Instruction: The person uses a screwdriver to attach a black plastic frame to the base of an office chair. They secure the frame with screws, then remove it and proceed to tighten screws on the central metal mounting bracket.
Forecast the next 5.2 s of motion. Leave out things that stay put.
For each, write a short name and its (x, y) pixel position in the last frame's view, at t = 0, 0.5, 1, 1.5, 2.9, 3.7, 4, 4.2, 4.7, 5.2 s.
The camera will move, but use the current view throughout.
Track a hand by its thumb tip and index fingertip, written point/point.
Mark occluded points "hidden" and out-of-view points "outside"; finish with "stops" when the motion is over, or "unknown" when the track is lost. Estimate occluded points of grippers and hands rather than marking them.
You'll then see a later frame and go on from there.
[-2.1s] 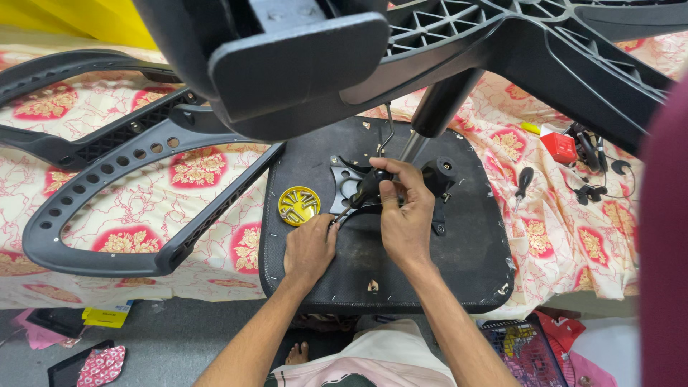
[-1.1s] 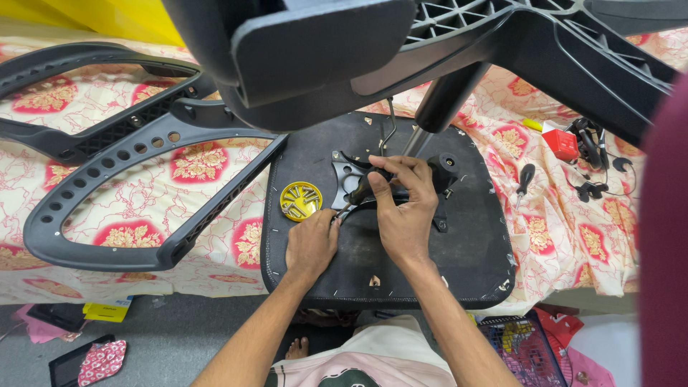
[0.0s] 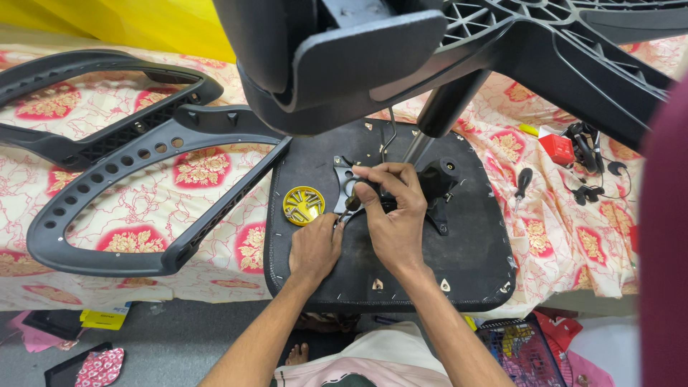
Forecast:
right hand: (356, 188)/(358, 168) (359, 186)/(359, 168) (359, 185)/(361, 168) (358, 184)/(360, 169) (372, 189)/(362, 169) (378, 184)/(362, 174) (366, 192)/(366, 169) (376, 193)/(363, 174) (373, 193)/(362, 170) (360, 194)/(358, 174)

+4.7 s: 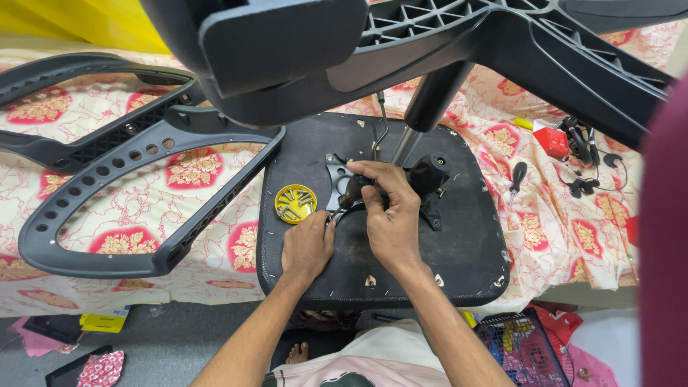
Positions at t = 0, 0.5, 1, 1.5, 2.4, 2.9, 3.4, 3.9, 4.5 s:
right hand: (362, 189)/(350, 167) (349, 190)/(346, 170) (348, 186)/(346, 171) (356, 182)/(351, 161) (360, 184)/(347, 166) (347, 184)/(350, 164) (345, 186)/(347, 167) (345, 191)/(338, 164) (356, 192)/(347, 166)

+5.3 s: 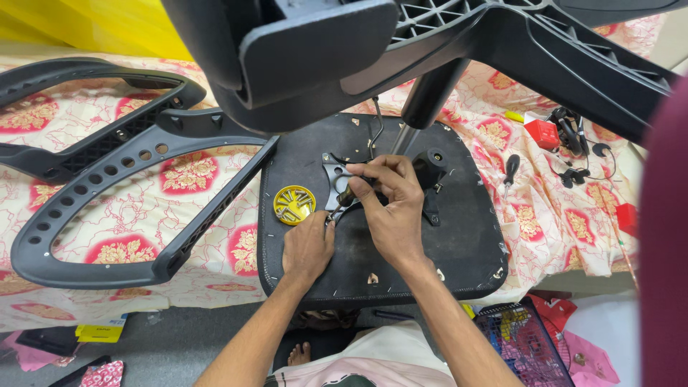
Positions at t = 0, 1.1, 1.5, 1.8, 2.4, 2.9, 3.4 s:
right hand: (351, 183)/(350, 164) (352, 177)/(351, 161) (347, 180)/(352, 162) (364, 184)/(355, 161) (358, 184)/(351, 162) (366, 181)/(353, 162) (360, 184)/(349, 162)

